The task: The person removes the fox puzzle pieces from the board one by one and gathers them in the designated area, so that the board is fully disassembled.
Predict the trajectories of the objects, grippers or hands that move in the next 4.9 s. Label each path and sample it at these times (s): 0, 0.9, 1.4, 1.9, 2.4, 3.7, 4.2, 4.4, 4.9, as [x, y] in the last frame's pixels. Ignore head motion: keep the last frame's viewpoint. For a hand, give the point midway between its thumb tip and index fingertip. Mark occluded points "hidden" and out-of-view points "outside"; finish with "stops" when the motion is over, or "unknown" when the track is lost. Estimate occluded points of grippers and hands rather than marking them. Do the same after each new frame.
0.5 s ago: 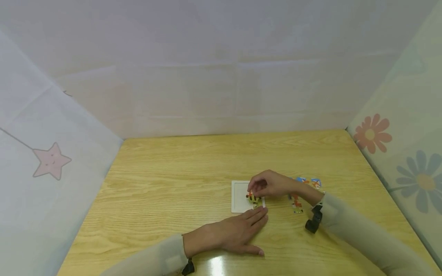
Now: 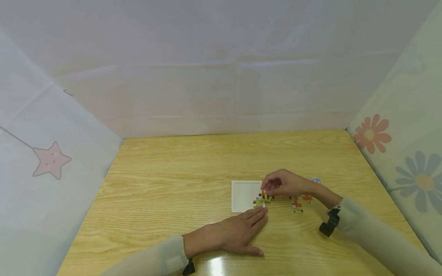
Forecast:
green, orange and black puzzle piece: [266, 196] [294, 200] [308, 205] [313, 207] stops
right hand: [257, 193] [286, 197] [299, 201] [304, 205] [304, 205] [281, 198] [258, 196] [253, 196] [250, 198]

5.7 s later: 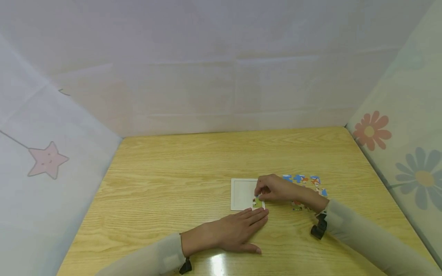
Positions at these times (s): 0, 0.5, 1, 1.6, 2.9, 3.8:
green corner puzzle piece with blue tab: [258, 202] [258, 202] [260, 200] [277, 197] [325, 204] [328, 205]
right hand: [249, 197] [249, 198] [251, 196] [267, 192] [315, 199] [318, 201]

